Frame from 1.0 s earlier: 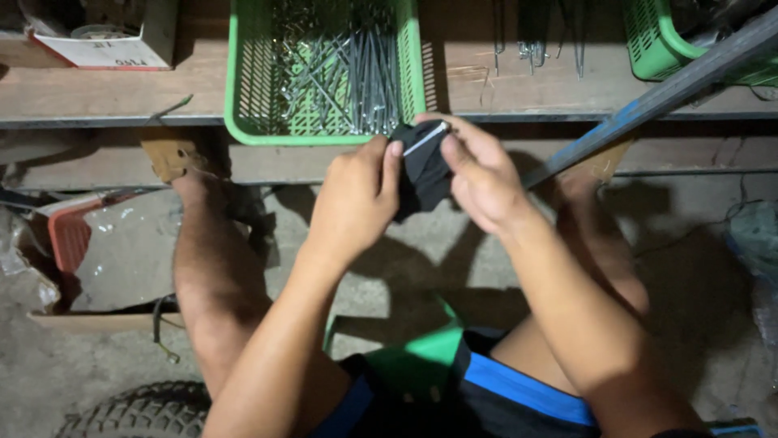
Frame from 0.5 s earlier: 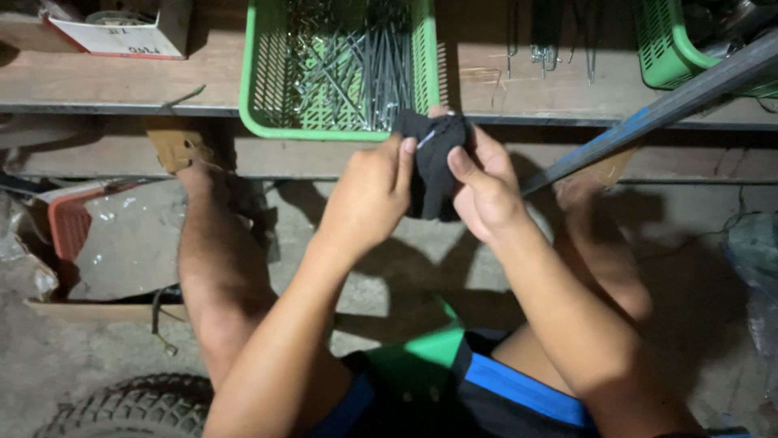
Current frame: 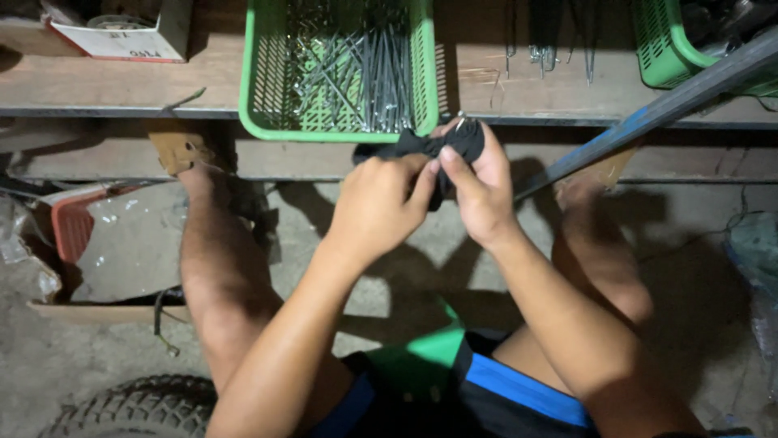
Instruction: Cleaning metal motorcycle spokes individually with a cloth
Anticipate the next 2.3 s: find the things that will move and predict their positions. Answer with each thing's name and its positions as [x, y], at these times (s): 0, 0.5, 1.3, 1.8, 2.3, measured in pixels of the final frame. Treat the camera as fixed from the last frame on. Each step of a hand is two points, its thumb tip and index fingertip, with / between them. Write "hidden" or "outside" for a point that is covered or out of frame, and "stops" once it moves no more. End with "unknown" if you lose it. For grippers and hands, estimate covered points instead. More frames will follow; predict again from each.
dark cleaning cloth: [438, 151] [443, 156] [439, 205] [430, 227] [489, 175]
metal motorcycle spoke: [436, 153] [438, 157] [458, 185] [368, 147] [454, 141]
left hand: [431, 170]/[428, 182] [427, 177]/[416, 187] [434, 160]/[404, 185] [322, 94]/[330, 136] [386, 142]/[375, 178]
right hand: [440, 151]/[439, 133] [444, 154]/[444, 138] [445, 149]/[440, 141] [414, 204]/[413, 193] [532, 102]/[533, 95]

